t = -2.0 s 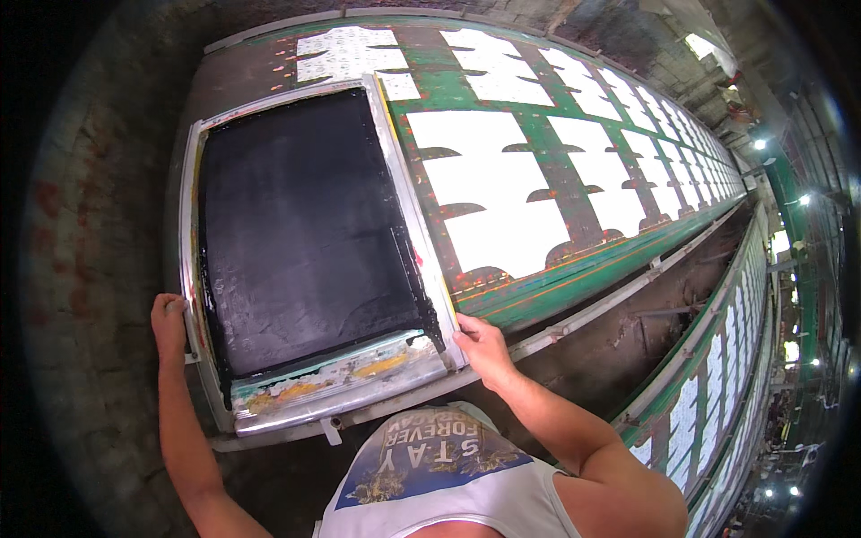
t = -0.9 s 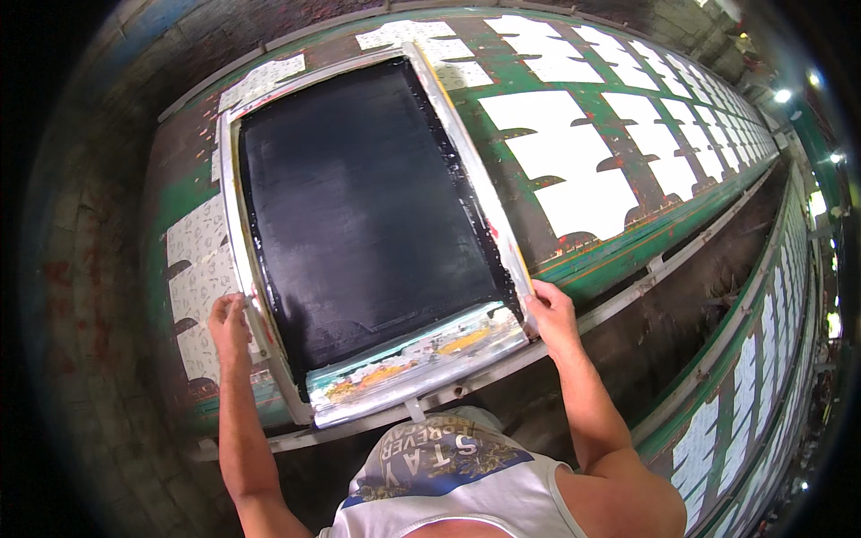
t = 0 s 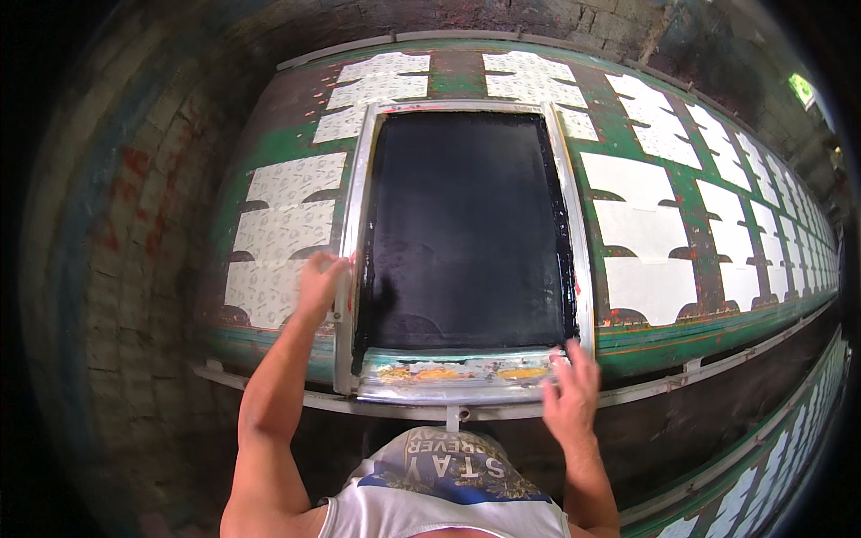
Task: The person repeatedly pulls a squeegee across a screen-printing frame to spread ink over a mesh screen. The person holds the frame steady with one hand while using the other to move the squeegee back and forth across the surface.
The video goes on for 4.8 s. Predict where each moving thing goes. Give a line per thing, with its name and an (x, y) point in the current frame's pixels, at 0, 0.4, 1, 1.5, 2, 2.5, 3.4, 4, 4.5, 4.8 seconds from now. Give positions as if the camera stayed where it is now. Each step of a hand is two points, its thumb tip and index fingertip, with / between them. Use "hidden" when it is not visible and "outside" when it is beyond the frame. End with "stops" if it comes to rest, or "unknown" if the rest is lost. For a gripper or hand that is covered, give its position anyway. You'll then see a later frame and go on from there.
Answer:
paint-stained metal squeegee: (460, 375) (463, 376) (475, 330) (468, 339) (464, 208) (462, 117) (473, 275) (468, 377) (447, 361) (437, 360)
left hand: (343, 259)/(339, 265) (355, 257)/(344, 262) (350, 258)/(354, 253) (346, 259)/(349, 255) (342, 266)/(341, 260) (340, 276)/(340, 269) (344, 261)/(343, 256) (343, 252)/(344, 242) (325, 245)/(313, 240) (322, 239)/(306, 248)
right hand: (546, 385)/(552, 359) (496, 397)/(480, 379) (492, 339)/(472, 311) (480, 344)/(462, 320) (483, 213)/(463, 193) (474, 120)/(458, 106) (490, 275)/(473, 267) (482, 390)/(467, 370) (558, 374)/(557, 356) (572, 353)/(577, 329)

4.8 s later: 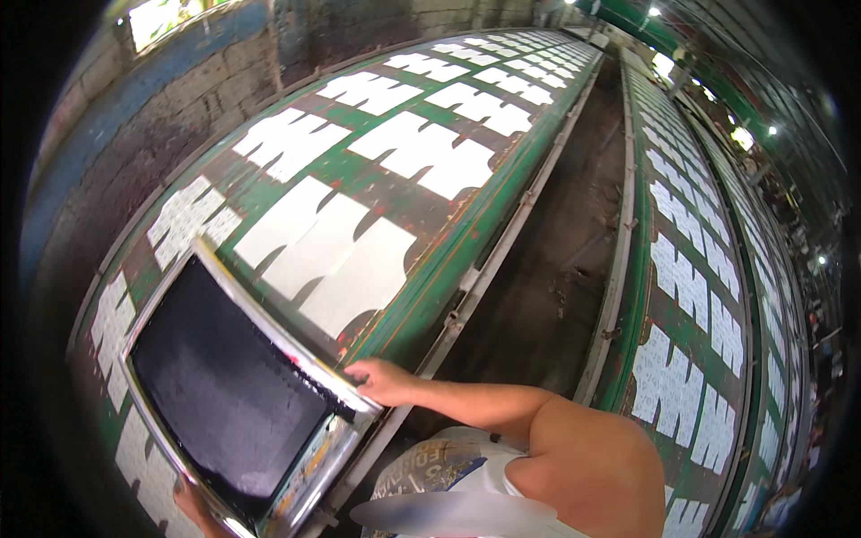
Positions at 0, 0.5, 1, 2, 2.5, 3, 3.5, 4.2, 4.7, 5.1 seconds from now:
aluminium screen-printing frame with black mesh: (231, 387) (231, 389) (230, 380) (324, 253) (330, 247) (328, 254) (337, 258) (341, 261) (337, 259) (332, 265)
paint-stained metal squeegee: (309, 477) (324, 480) (319, 479) (418, 328) (421, 320) (420, 318) (401, 293) (400, 300) (328, 246) (264, 195)
left hand: (181, 472)/(183, 485) (182, 480)/(192, 485) (177, 477)/(186, 479) (255, 361)/(262, 367) (272, 342)/(272, 349) (284, 333)/(281, 344) (283, 330)/(278, 339) (276, 336)/(274, 346) (280, 356)/(271, 355) (283, 357)/(276, 356)
right hand: (357, 391)/(345, 369) (359, 397)/(354, 378) (354, 382)/(348, 366) (458, 240)/(451, 234) (472, 237)/(464, 226) (462, 310)/(438, 302) (419, 282)/(391, 284) (409, 292)/(386, 294) (340, 234)/(320, 238) (268, 197)/(251, 194)

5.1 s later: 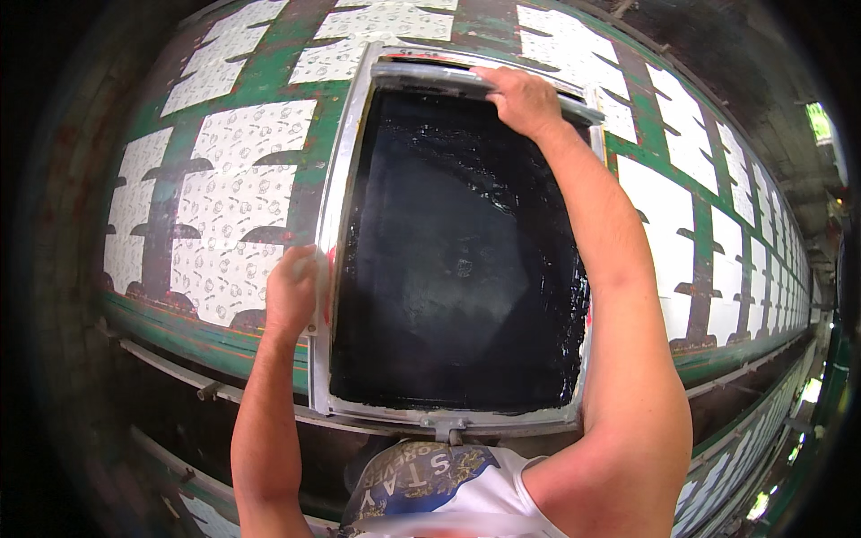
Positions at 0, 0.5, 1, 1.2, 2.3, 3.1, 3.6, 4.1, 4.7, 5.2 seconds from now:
aluminium screen-printing frame with black mesh: (460, 239) (464, 236) (473, 248) (472, 250) (458, 222) (491, 245) (591, 246) (658, 272) (663, 271) (650, 272)
paint-stained metal squeegee: (490, 89) (488, 103) (481, 253) (472, 325) (481, 416) (453, 392) (547, 384) (624, 388) (633, 386) (636, 385)
left hand: (312, 262)/(311, 248) (312, 264)/(311, 250) (315, 248)/(315, 235) (321, 241)/(321, 229) (298, 225)/(278, 217) (295, 232)/(293, 241) (386, 206)/(382, 216) (549, 263)/(536, 268) (566, 270)/(553, 272) (579, 272)/(555, 271)
right hand: (490, 96)/(477, 72) (506, 110)/(491, 101) (500, 258)/(479, 243) (495, 331)/(474, 315) (558, 419)/(561, 405) (578, 385)/(579, 365) (642, 362)/(646, 347) (676, 363)/(676, 355) (684, 367)/(685, 355) (646, 407)/(652, 394)

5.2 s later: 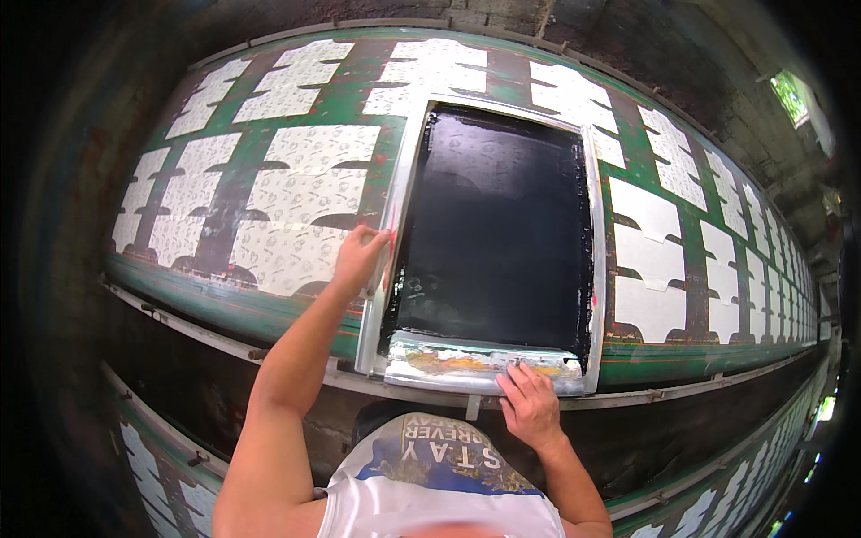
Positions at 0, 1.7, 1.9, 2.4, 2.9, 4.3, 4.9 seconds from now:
paint-stained metal squeegee: (482, 366) (494, 250) (514, 166) (510, 113) (508, 139) (484, 370) (470, 370)
left hand: (387, 233)/(379, 239) (374, 244)/(368, 242) (372, 244)/(367, 244) (369, 251)/(366, 253) (369, 250)/(366, 251) (359, 223)/(349, 225) (356, 222)/(349, 236)
right hand: (507, 400)/(503, 378) (514, 257)/(498, 238) (521, 172)/(508, 151) (514, 122)/(503, 104) (517, 144)/(506, 136) (522, 400)/(516, 381) (580, 367)/(583, 353)

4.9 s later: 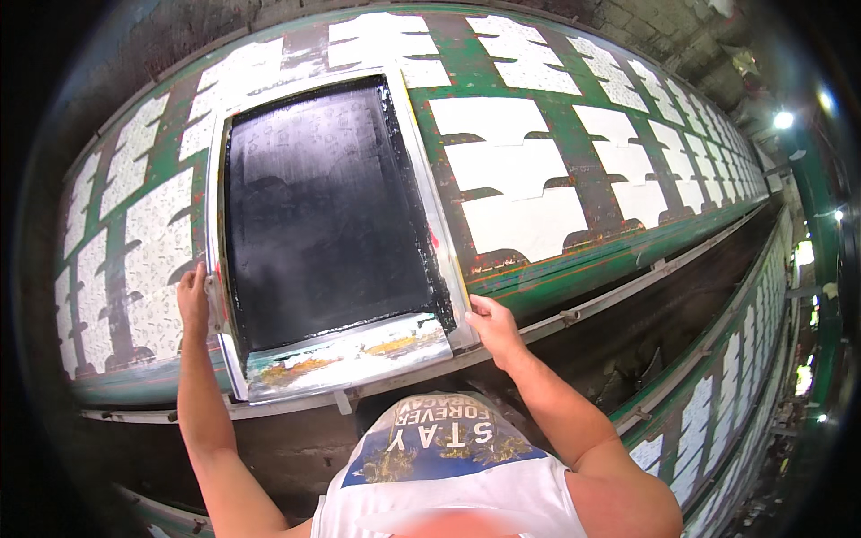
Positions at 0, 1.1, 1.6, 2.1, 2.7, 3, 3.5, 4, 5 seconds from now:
aluminium screen-printing frame with black mesh: (331, 222) (474, 174) (519, 175) (506, 183) (508, 181) (510, 185) (508, 179) (504, 175) (509, 185)
paint-stained metal squeegee: (350, 359) (488, 309) (531, 299) (535, 296) (546, 275) (552, 280) (519, 190) (482, 83) (517, 187)
left hand: (201, 265)/(204, 278) (313, 204)/(320, 216) (384, 202)/(384, 213) (407, 205)/(399, 216) (430, 201)/(414, 213) (432, 202)/(415, 210) (424, 206)/(404, 219) (422, 221)/(404, 233) (408, 207)/(395, 224)
right hand: (465, 315)/(467, 298) (578, 264)/(575, 258) (605, 260)/(602, 254) (607, 277)/(611, 253) (578, 279)/(567, 266) (571, 279)/(558, 271) (554, 194)/(547, 185) (496, 85)/(486, 81) (535, 182)/(522, 177)

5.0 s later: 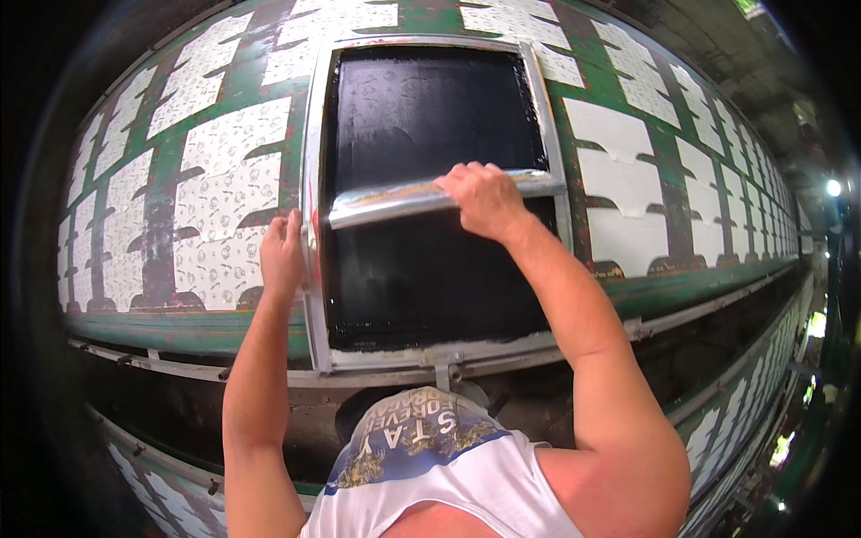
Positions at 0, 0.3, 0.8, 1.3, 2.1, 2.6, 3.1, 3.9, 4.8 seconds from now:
aluminium screen-printing frame with black mesh: (437, 191) (442, 197) (442, 187) (453, 200) (451, 194) (551, 177) (613, 191) (610, 193) (620, 204)
paint-stained metal squeegee: (441, 196) (452, 308) (450, 336) (450, 338) (451, 344) (545, 317) (608, 308) (615, 305) (632, 272)
left hand: (297, 212)/(295, 225) (296, 201)/(298, 209) (296, 205)/(292, 202) (290, 200)/(275, 222) (278, 211)/(282, 223) (361, 176)/(365, 190) (526, 193)/(515, 201) (539, 196)/(516, 202) (533, 193)/(522, 196)
right hand: (463, 194)/(445, 186) (468, 310)/(450, 295) (465, 354)/(445, 331) (566, 313)/(572, 292) (571, 309)/(566, 297) (635, 282)/(633, 273) (673, 282)/(669, 273) (670, 301)/(675, 284) (653, 278)/(647, 265)

